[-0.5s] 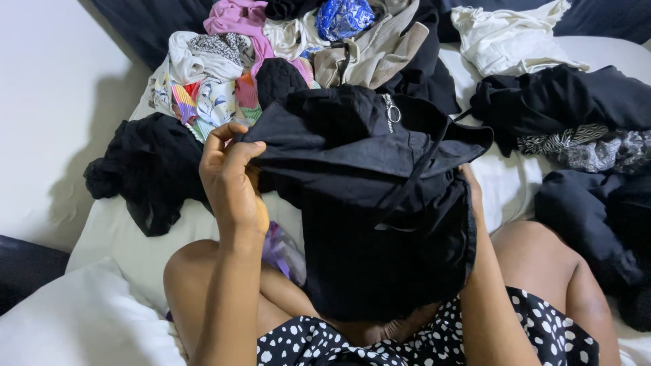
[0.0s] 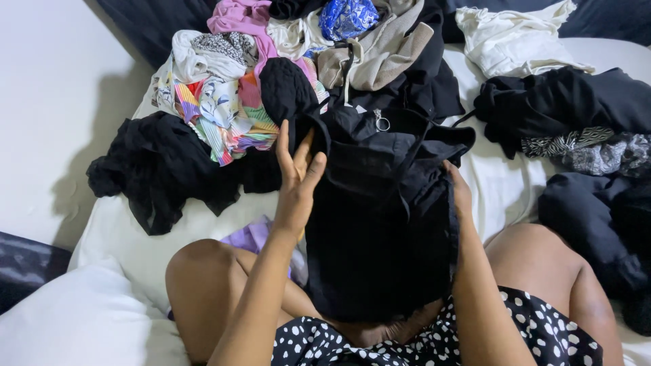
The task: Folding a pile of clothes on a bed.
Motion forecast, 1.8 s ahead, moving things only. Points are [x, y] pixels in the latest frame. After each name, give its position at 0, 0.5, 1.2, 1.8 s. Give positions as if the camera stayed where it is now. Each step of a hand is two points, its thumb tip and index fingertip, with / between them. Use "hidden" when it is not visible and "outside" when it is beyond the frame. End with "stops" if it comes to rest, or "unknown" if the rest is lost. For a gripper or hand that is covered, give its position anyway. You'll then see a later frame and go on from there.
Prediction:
left hand: [317, 157]/[287, 124] [332, 183]/[318, 156] [314, 201]/[310, 186] [329, 203]/[320, 211]
right hand: [446, 169]/[441, 166] [347, 192]/[359, 152] [315, 213]/[329, 163] [370, 148]/[377, 122]

